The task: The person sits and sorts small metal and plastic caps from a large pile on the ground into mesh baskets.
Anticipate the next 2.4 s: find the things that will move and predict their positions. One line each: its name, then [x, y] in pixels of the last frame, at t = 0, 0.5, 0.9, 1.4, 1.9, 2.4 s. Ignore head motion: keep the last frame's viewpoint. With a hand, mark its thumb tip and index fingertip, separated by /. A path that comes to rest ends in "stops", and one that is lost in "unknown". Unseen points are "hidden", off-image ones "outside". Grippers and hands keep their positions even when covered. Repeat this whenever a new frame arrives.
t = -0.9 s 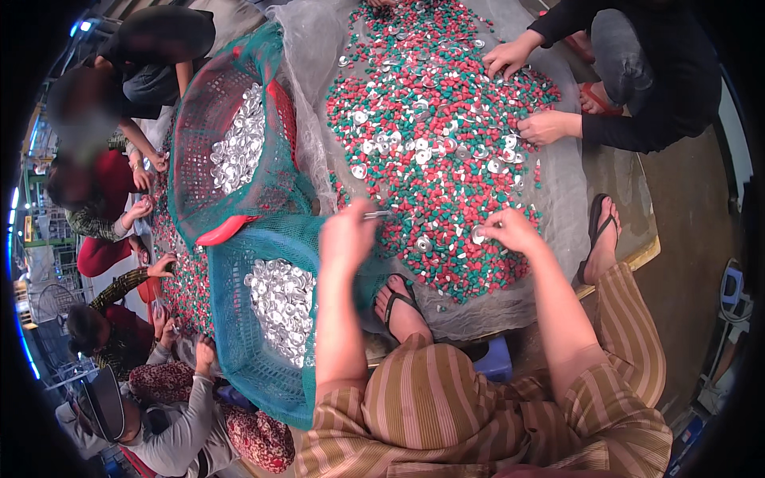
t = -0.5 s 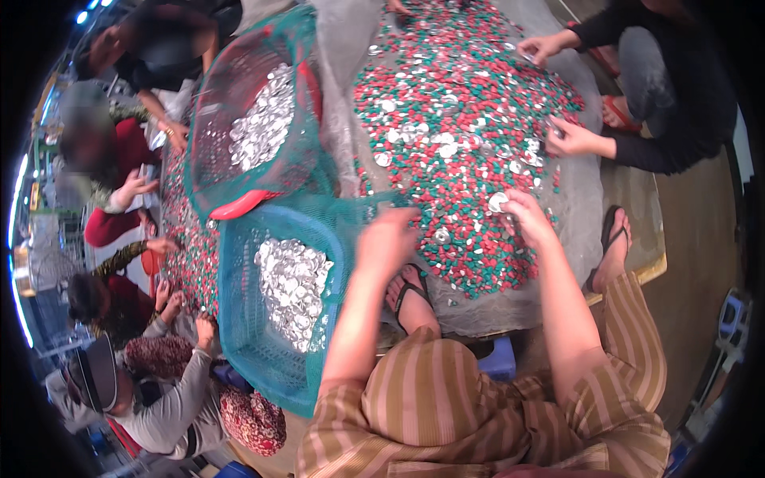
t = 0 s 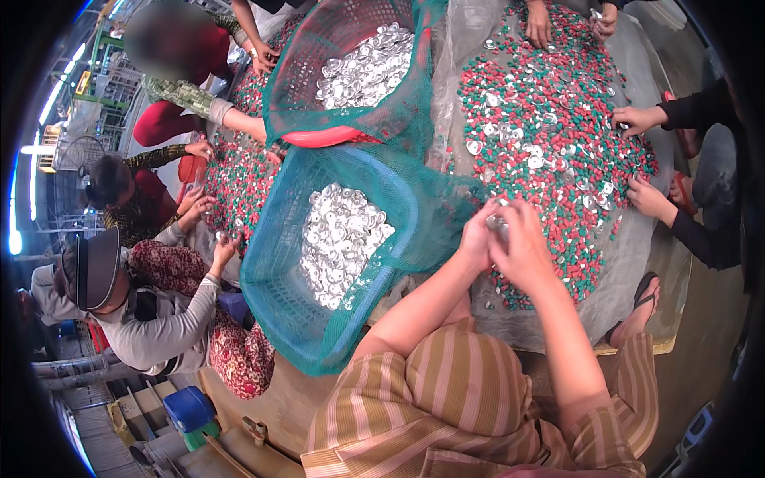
left hand: [491, 203]/[500, 206] [332, 196]/[317, 187] [519, 257]/[530, 239] [501, 199]/[515, 178] [529, 253]/[545, 234] [518, 224]/[523, 203]
right hand: [504, 234]/[506, 212] [511, 261]/[510, 240] [545, 253]/[548, 229] [586, 247]/[596, 235] [553, 262]/[561, 241] [584, 256]/[591, 251]

